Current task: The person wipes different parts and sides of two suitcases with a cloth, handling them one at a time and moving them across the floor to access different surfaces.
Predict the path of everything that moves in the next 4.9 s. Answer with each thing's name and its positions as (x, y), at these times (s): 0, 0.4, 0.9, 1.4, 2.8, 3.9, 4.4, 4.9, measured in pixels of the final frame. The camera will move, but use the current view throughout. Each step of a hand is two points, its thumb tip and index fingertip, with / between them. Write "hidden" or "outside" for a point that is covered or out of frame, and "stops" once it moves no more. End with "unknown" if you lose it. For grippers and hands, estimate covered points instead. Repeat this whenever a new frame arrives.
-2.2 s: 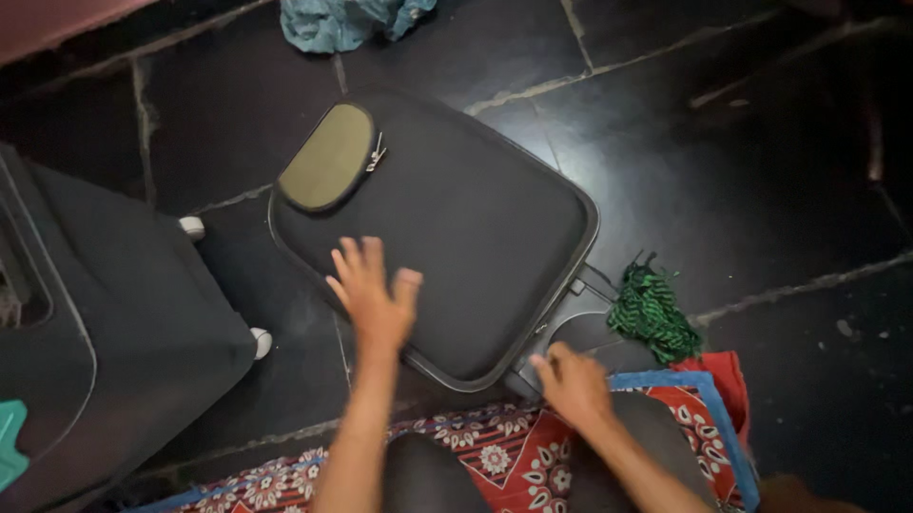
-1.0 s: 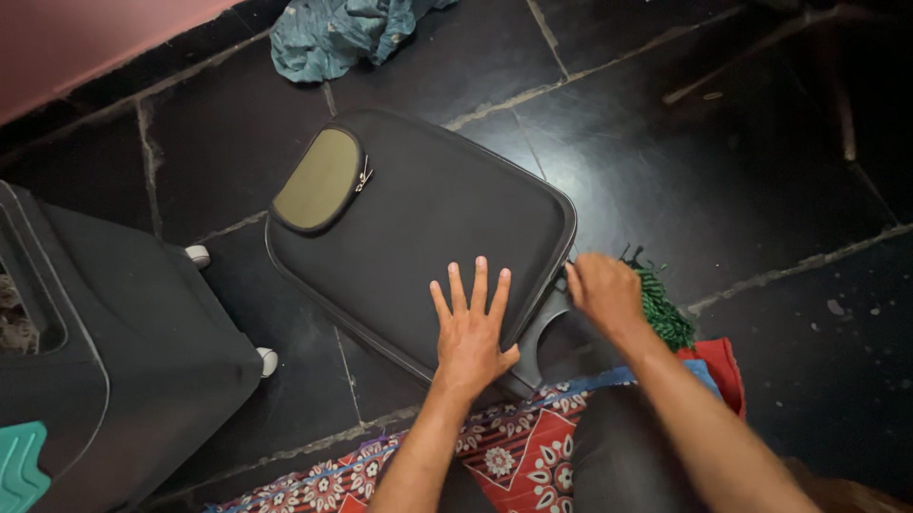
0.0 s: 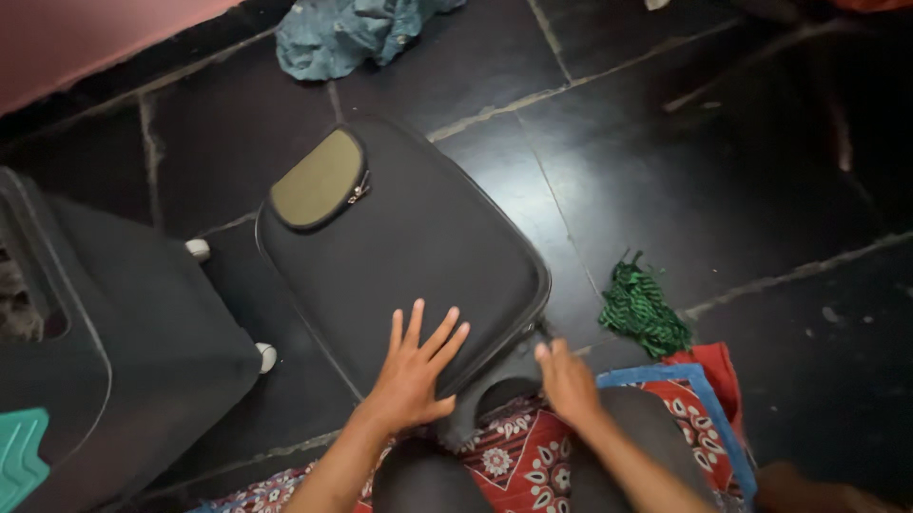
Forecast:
left hand: (451, 398)/(463, 320) (511, 367)/(511, 285) (519, 355)/(515, 275) (520, 350)/(518, 273) (542, 288)/(544, 272) (539, 298)/(528, 256) (533, 338)/(530, 273) (404, 374)/(357, 355)
right hand: (540, 347)/(553, 351) (525, 350)/(538, 340) (535, 344)/(547, 346) (555, 316)/(571, 324) (542, 332)/(556, 329) (550, 284)/(563, 283) (540, 254)/(546, 252) (500, 267)/(526, 229)

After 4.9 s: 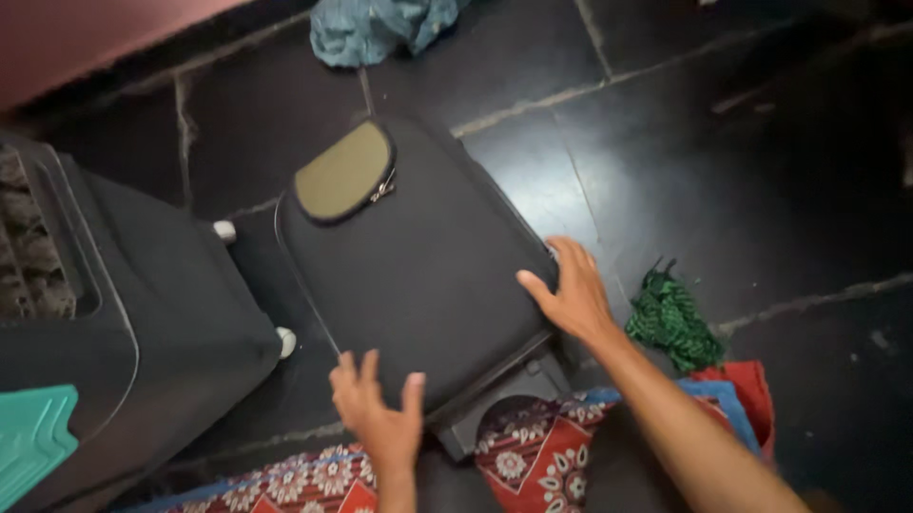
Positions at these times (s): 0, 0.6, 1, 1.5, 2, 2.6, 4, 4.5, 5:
black suitcase with olive-green pocket: (418, 266) (435, 236) (478, 218) stops
left hand: (418, 377)/(371, 355) (405, 317)/(358, 299) (381, 259)/(361, 234) (423, 336)/(382, 308) (399, 335)/(362, 330) (413, 340)/(369, 335) (424, 340)/(375, 337) stops
right hand: (523, 274)/(551, 237) (518, 249)/(566, 226) (530, 305)/(582, 294) (520, 233)/(556, 180) (520, 226)/(554, 180) (542, 224)/(574, 192) (592, 253)/(605, 258) (499, 302)/(532, 245) (611, 244)/(612, 214)

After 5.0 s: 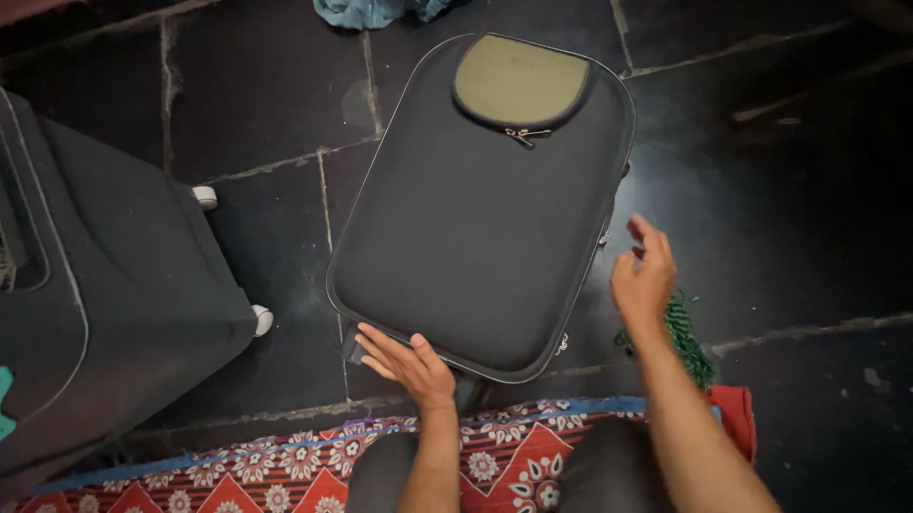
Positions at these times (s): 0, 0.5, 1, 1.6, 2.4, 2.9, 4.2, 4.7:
black suitcase with olive-green pocket: (481, 204) (480, 205) (480, 204) (478, 193) (480, 192) (482, 186) (474, 182) (471, 182)
left hand: (416, 335)/(365, 327) (414, 335)/(362, 327) (418, 332)/(364, 324) (419, 325)/(366, 320) (418, 322)/(366, 317) (419, 319)/(367, 314) stops
right hand: (627, 247)/(631, 214) (608, 244)/(611, 242) (617, 194)/(626, 198) (515, 271)/(572, 224) (516, 319)/(569, 277) (568, 334)/(575, 313) (601, 318)/(601, 311) (558, 332)/(559, 329)

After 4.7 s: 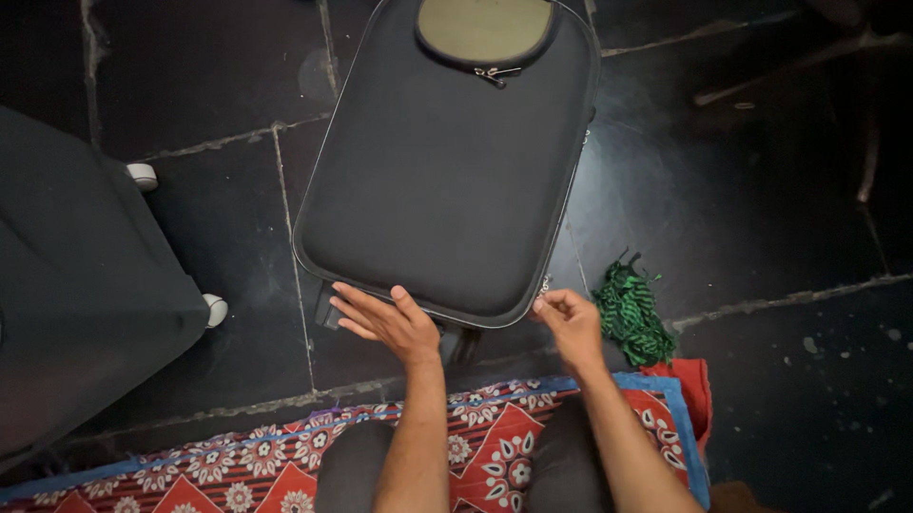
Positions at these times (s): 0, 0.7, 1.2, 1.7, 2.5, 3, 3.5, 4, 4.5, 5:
left hand: (397, 287)/(339, 286) (397, 287)/(341, 285) (398, 272)/(332, 253) (412, 228)/(366, 191) (500, 100)/(479, 95) (498, 100)/(494, 90) (487, 107)/(497, 94) (482, 75)/(481, 67) (485, 70)/(484, 64) (482, 67)/(483, 61)
right hand: (535, 304)/(536, 301) (543, 291)/(552, 275) (510, 269)/(523, 220) (512, 98)/(534, 64) (518, 90)/(524, 93) (508, 100)/(514, 84) (506, 107)/(509, 91) (503, 81)/(506, 69) stops

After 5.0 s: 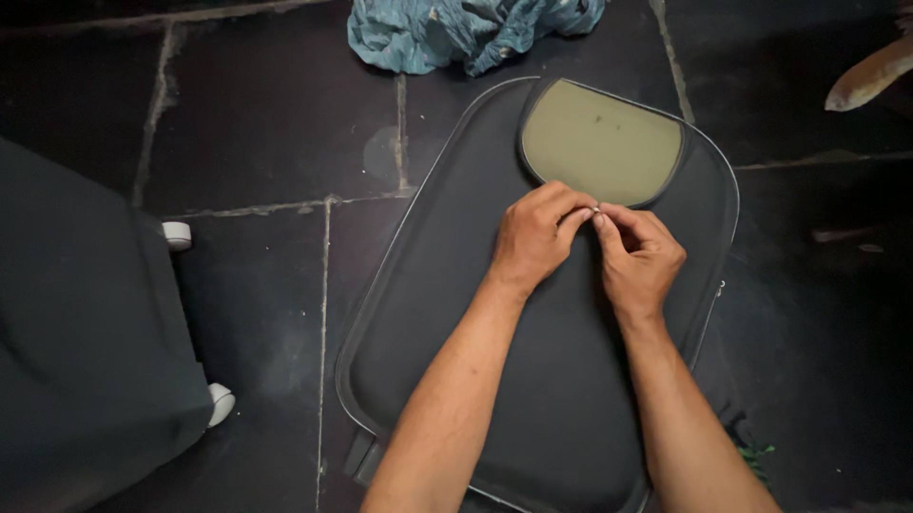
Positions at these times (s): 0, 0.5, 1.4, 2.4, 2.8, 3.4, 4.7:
left hand: (588, 209)/(590, 202) (587, 212)/(593, 208) (587, 217)/(587, 203) (577, 208)/(565, 214) (583, 218)/(574, 226) (583, 214)/(565, 220) (589, 211)/(580, 209)
right hand: (603, 215)/(608, 206) (598, 218)/(605, 210) (594, 222)/(606, 222) (617, 218)/(626, 237) (611, 215)/(622, 234) (603, 215)/(612, 237) (598, 218)/(602, 221)

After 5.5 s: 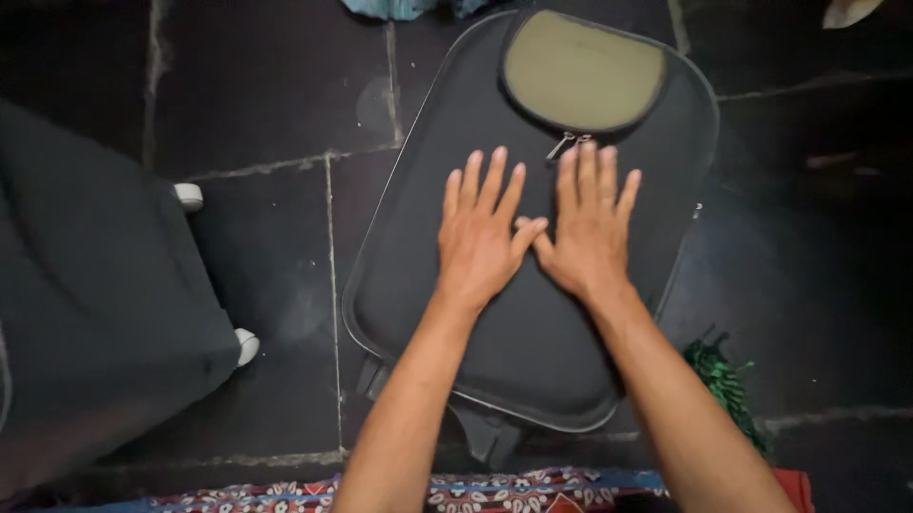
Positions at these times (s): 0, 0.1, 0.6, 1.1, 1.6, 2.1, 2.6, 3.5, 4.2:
black suitcase with olive-green pocket: (531, 218) (524, 221) (512, 237) (512, 237) (510, 238) (522, 250) (526, 303) (495, 260) (503, 251)
left hand: (542, 222)/(518, 166) (520, 250)/(492, 192) (399, 308)/(344, 277) (377, 312)/(345, 280) (365, 302)/(325, 296) (353, 315)/(328, 299) (341, 345)/(317, 320) (287, 159)/(265, 136) (350, 333)/(297, 295)
right hand: (532, 217)/(581, 152) (525, 248)/(552, 180) (642, 201)/(680, 179) (628, 222)/(676, 199) (650, 106)/(667, 106) (654, 133)/(677, 109) (685, 195)/(715, 175) (704, 291)/(732, 268) (673, 238)/(657, 239)

